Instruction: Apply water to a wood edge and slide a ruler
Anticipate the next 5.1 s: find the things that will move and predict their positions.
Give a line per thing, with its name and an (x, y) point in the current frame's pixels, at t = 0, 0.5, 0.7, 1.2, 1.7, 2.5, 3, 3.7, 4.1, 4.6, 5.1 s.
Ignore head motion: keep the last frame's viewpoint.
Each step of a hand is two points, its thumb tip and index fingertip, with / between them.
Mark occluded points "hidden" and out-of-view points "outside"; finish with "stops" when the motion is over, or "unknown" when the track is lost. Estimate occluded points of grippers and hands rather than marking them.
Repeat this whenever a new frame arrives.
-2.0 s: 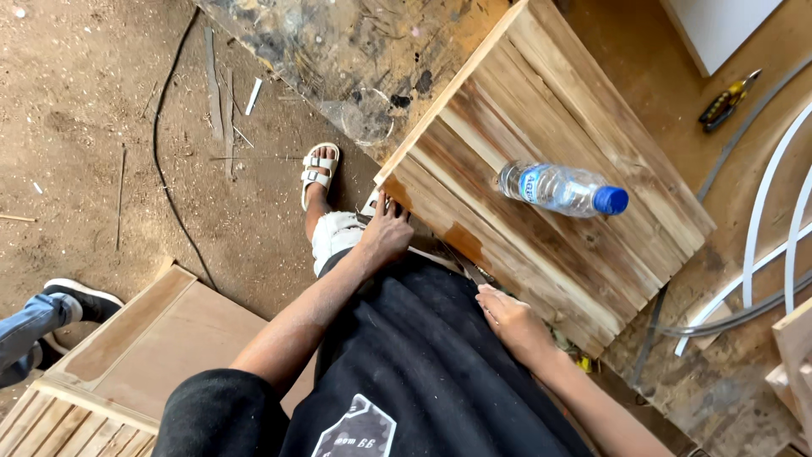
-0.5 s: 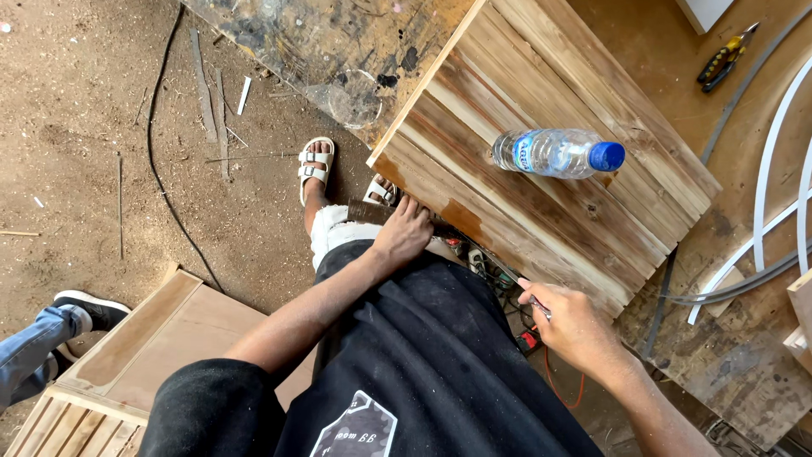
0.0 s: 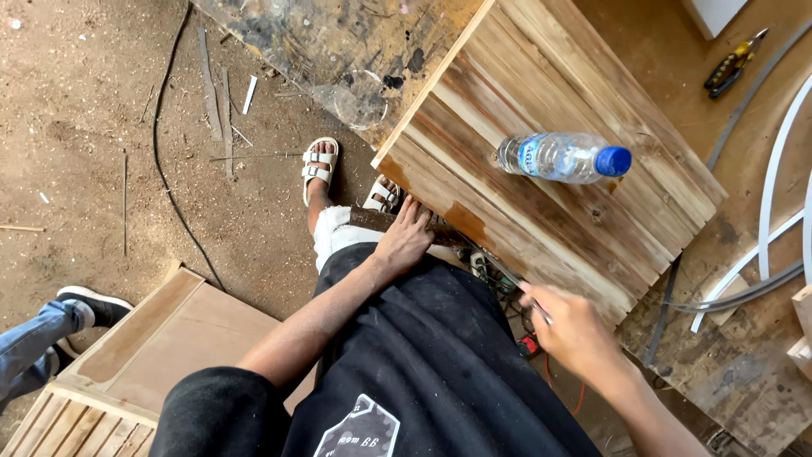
metal try square ruler: (510, 275) (538, 296) (513, 282) (526, 282) (532, 285) (529, 283) (525, 289) (528, 281) (522, 276) (516, 292) (496, 273)
long dark brown flat strip: (381, 222) (385, 223) (381, 221) (381, 221) (381, 220) (379, 217) (379, 223) (379, 215) (384, 219) (387, 221) (404, 215)
left hand: (427, 238)/(425, 234) (428, 237)/(433, 231) (425, 238)/(430, 235) (430, 236)/(429, 232) (425, 235)/(427, 231) (421, 233)/(433, 229) (425, 238)/(428, 234) (426, 228)/(430, 224) (428, 235)/(423, 229) (443, 242)/(442, 234) (452, 260)/(467, 242)
right hand: (536, 313)/(523, 307) (560, 320)/(547, 314) (530, 303)/(518, 298) (554, 317)/(539, 310) (568, 320)/(548, 302) (562, 324)/(546, 302) (564, 333)/(543, 314) (557, 318)/(541, 304) (535, 297)/(529, 281) (520, 298)/(511, 284) (491, 279)/(492, 284)

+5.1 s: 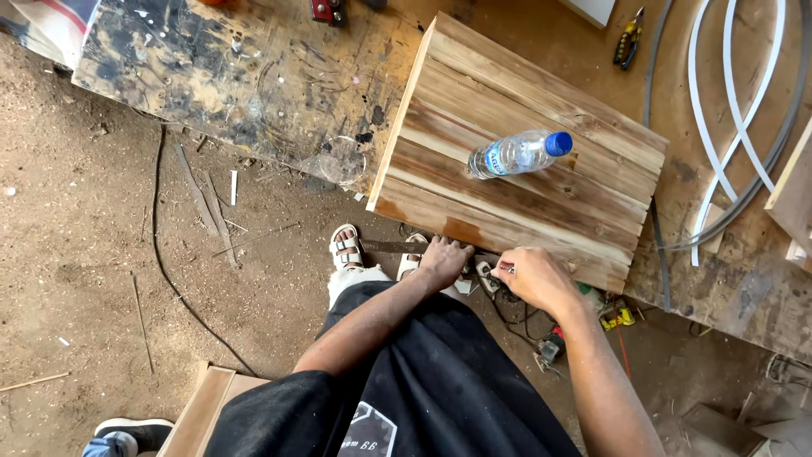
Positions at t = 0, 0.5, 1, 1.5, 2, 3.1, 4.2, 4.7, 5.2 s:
metal try square ruler: (502, 265) (499, 265) (522, 268) (526, 271) (527, 270) (513, 267) (519, 268) (634, 262) (562, 167)
left hand: (461, 273)/(468, 253) (460, 261)/(464, 254) (461, 254)/(464, 253) (451, 260)/(470, 252) (455, 257)/(469, 248) (456, 259)/(468, 256) stops
right hand: (500, 272)/(502, 276) (516, 277)/(513, 281) (548, 276)/(536, 277) (582, 281)/(582, 296) (577, 282)/(578, 292) (556, 278)/(552, 284) (564, 273)/(563, 282) (712, 291)/(696, 279) (599, 203)/(603, 198)

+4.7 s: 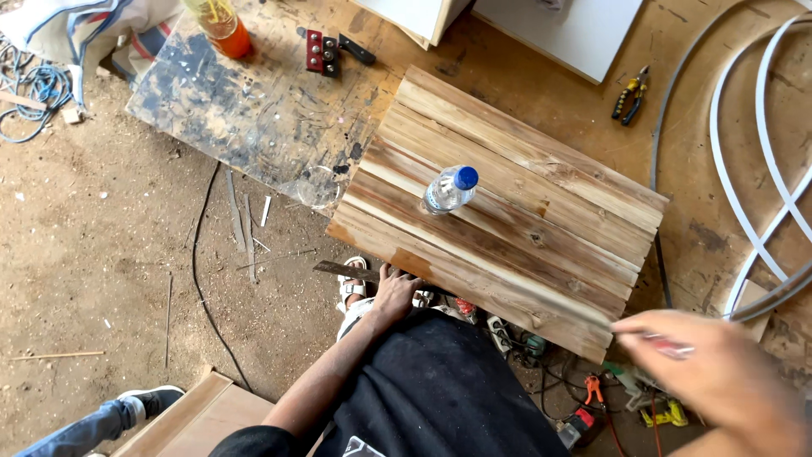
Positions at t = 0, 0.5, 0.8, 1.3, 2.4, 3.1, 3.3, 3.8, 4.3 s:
clear plastic water bottle with blue cap: (449, 190) (449, 190) (449, 190) (467, 216) (520, 347) (532, 350) stops
metal try square ruler: (577, 312) (542, 212) (536, 191) (543, 200) stops
long dark brown flat strip: (363, 274) (364, 275) (361, 273) (362, 273) (376, 280) stops
right hand: (628, 347)/(615, 332) (566, 250)/(572, 246) (508, 232)/(543, 198) (431, 228)/(458, 201) (484, 343)/(516, 316) (502, 345)/(528, 317) stops

